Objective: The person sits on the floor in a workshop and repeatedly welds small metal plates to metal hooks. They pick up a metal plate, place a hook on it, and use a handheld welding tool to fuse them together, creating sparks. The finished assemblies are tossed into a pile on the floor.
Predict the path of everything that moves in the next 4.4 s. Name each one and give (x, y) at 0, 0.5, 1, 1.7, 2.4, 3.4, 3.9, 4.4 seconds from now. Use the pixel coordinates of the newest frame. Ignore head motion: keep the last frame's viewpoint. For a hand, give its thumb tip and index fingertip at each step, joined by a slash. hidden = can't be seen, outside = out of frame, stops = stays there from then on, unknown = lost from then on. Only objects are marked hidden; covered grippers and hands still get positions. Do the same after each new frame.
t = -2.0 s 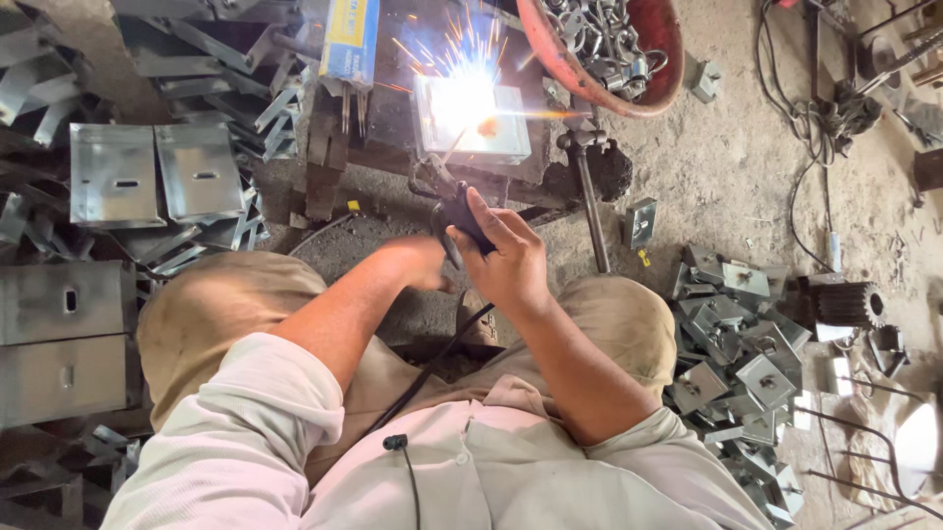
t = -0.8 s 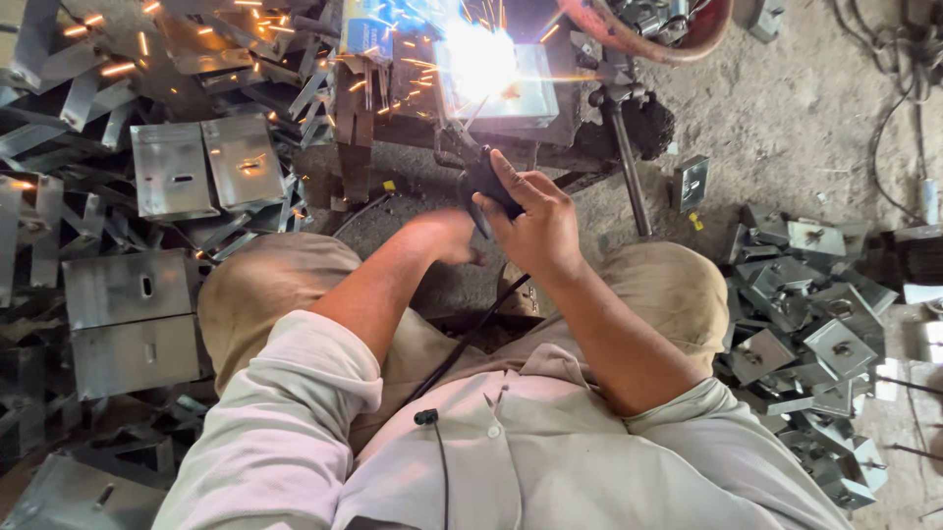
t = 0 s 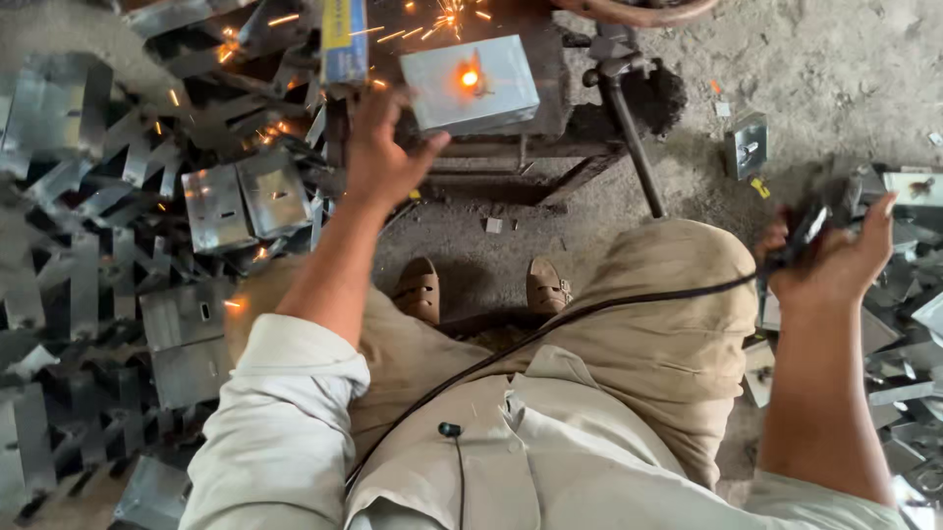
black welding electrode holder with cable: (806, 233) (748, 371) (757, 386) (803, 353) stops
slotted galvanized metal plate: (469, 84) (615, 122) (916, 245) outside hidden hidden hidden hidden
slotted galvanized metal plate: hidden hidden hidden hidden outside (199, 469) (539, 184) (558, 172)
left hand: (447, 141)/(414, 90) (575, 175)/(609, 88) outside (413, 222)/(399, 190) (125, 499)/(108, 512) (127, 517)/(147, 487) (510, 172)/(511, 132) (559, 122)/(559, 102)
right hand: (893, 207)/(804, 202) (725, 374)/(693, 365) (741, 385)/(725, 410) (861, 404)/(836, 413) (616, 176)/(612, 192) (632, 178)/(641, 193) (575, 201)/(576, 196) (576, 200)/(586, 190)

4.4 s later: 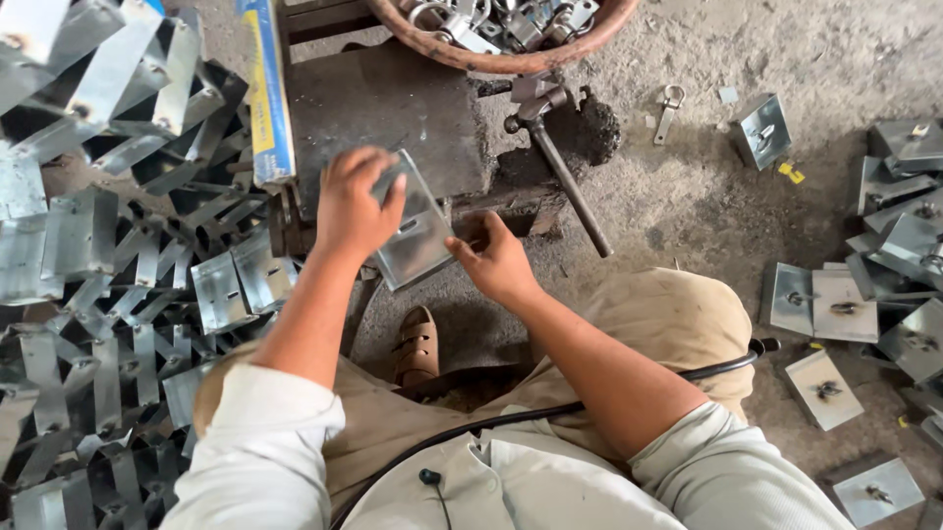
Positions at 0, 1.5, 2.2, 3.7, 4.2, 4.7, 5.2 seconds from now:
slotted galvanized metal plate: (407, 224) (348, 250) (376, 242) (378, 234) (398, 223) (336, 215) (329, 195)
metal ring hook with tab: hidden (408, 256) (367, 217) (374, 214) (385, 215) (334, 204) hidden
ball-peen hammer: (557, 162) (557, 162) (533, 156) (437, 234) (524, 173) (530, 149) (550, 165)
left hand: (400, 180)/(394, 163) (376, 209)/(391, 229) (353, 188)/(345, 193) (362, 198)/(363, 180) (361, 197)/(352, 180) (316, 185)/(302, 173) (407, 257)/(400, 227)
right hand: (449, 240)/(467, 226) (413, 298)/(412, 284) (542, 209)/(551, 184) (463, 288)/(464, 263) (551, 228)/(552, 189) (546, 207)/(557, 173) (746, 239)/(785, 231)

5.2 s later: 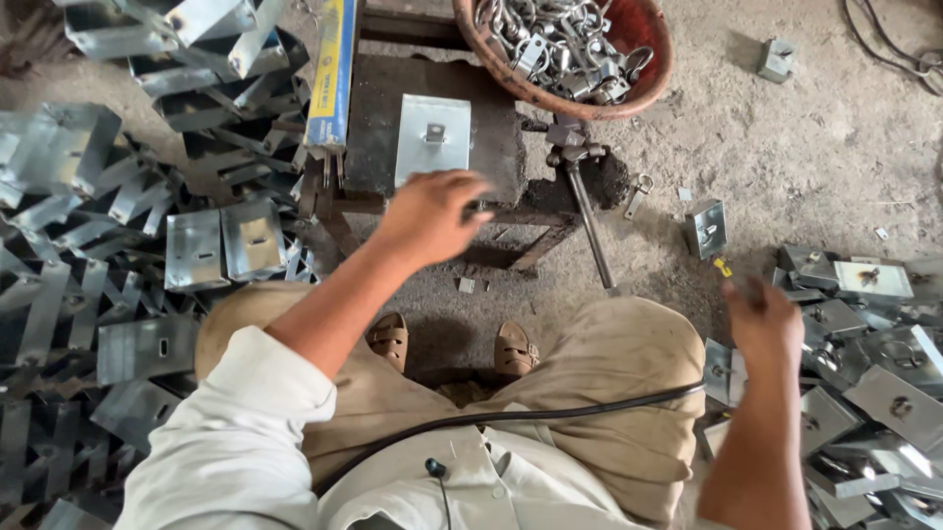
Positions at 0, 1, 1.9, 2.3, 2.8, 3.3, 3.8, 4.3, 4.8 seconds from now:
black welding electrode holder with cable: hidden (694, 211) (542, 192) (542, 205) (532, 205) stops
slotted galvanized metal plate: (433, 141) (412, 141) (449, 115) stops
small square metal washer: (435, 134) hidden (437, 108) (439, 104) stops
left hand: (488, 222)/(486, 194) (416, 108)/(402, 58) (429, 101)/(427, 93) (429, 97)/(427, 93) (427, 93)/(427, 93) (427, 93)/(426, 91) stops
right hand: (728, 292)/(751, 294) (738, 188)/(711, 159) (524, 197)/(551, 179) (514, 206)/(549, 181) (502, 209)/(539, 180) (498, 210)/(536, 180) (499, 210)/(530, 189) (500, 209)/(535, 179) (498, 207)/(536, 179)

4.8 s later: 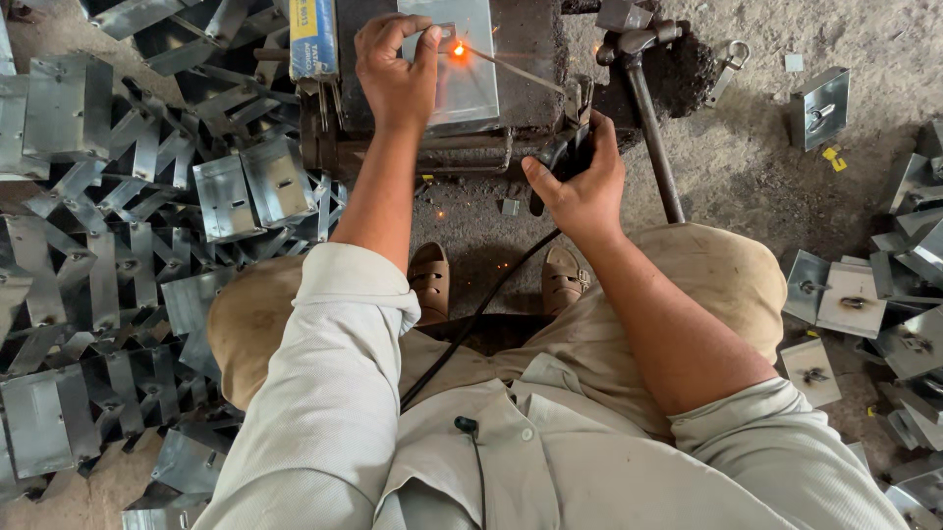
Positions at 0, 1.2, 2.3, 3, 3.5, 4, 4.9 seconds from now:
black welding electrode holder with cable: (570, 150) (613, 122) (620, 154) (596, 127) (578, 145) stops
slotted galvanized metal plate: (454, 59) (454, 59) (424, 88) (465, 88) (469, 77) stops
left hand: (435, 31)/(426, 25) (404, 53)/(381, 38) (373, 159)/(460, 132) (409, 159)/(382, 60) (407, 154)/(385, 47) stops
right hand: (527, 160)/(572, 118) (584, 112)/(617, 94) (603, 133)/(631, 113) (564, 146)/(600, 108) (550, 143)/(571, 113) (558, 142)/(572, 112) (552, 146)/(566, 120)

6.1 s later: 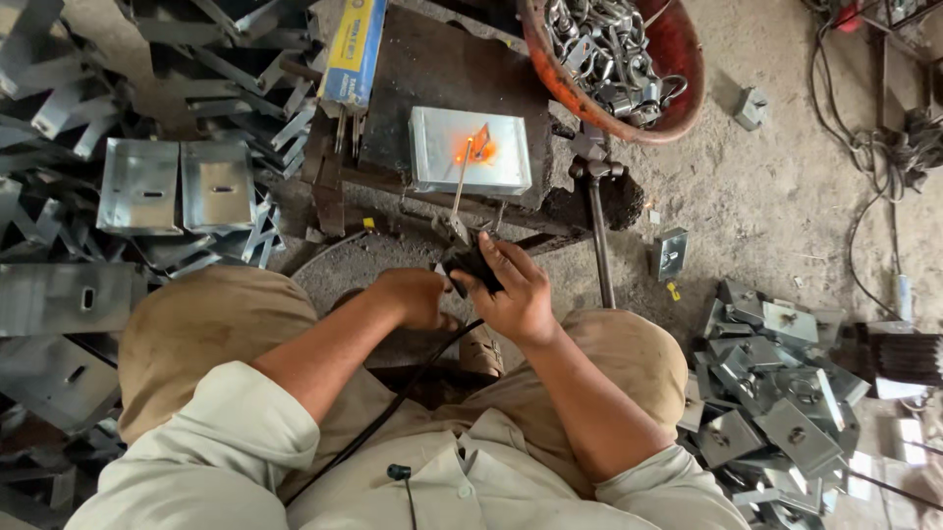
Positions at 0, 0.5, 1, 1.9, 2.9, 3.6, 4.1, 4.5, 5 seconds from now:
black welding electrode holder with cable: (471, 265) (481, 260) (483, 255) (480, 257) (547, 238) (595, 429) (587, 406) (625, 356) (625, 356)
slotted galvanized metal plate: (470, 150) (470, 150) (470, 150) (470, 150) (470, 150) (516, 164) (669, 310) (911, 458) hidden
left hand: (452, 331)/(446, 288) (453, 327)/(448, 287) (454, 327)/(451, 284) (457, 329)/(451, 288) (451, 295)/(448, 260) (441, 200)/(460, 120) (624, 310)/(682, 279) (637, 350)/(670, 314) (353, 204)/(346, 176)
right hand: (458, 274)/(481, 232) (464, 269)/(486, 230) (465, 268)/(484, 228) (461, 267)/(480, 225) (542, 248)/(583, 215) (626, 448)/(616, 436) (622, 424)/(608, 440) (645, 437)/(636, 437) (733, 390)/(728, 388)

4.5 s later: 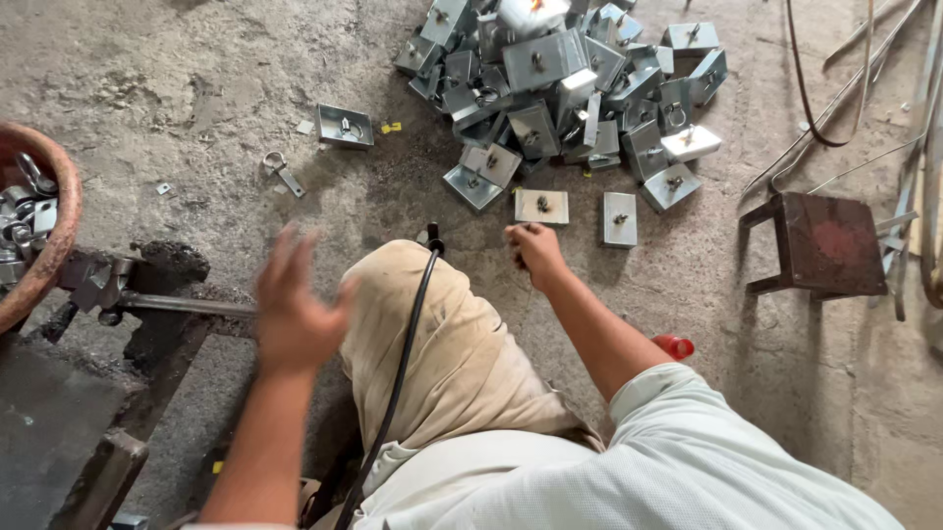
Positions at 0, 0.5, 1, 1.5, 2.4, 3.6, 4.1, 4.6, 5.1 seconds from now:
ball-peen hammer: (162, 303) (162, 303) (162, 303) (162, 303) (162, 303) (162, 303) (162, 303) (162, 303) outside
left hand: (353, 281)/(314, 236) outside outside outside outside outside outside outside outside
right hand: (509, 228)/(509, 233) (441, 163)/(441, 165) (252, 230)/(257, 230) (199, 281)/(204, 278) (171, 271)/(174, 271) (143, 321)/(126, 278) (115, 315)/(101, 282) (127, 322)/(113, 299) (197, 229)/(179, 192)

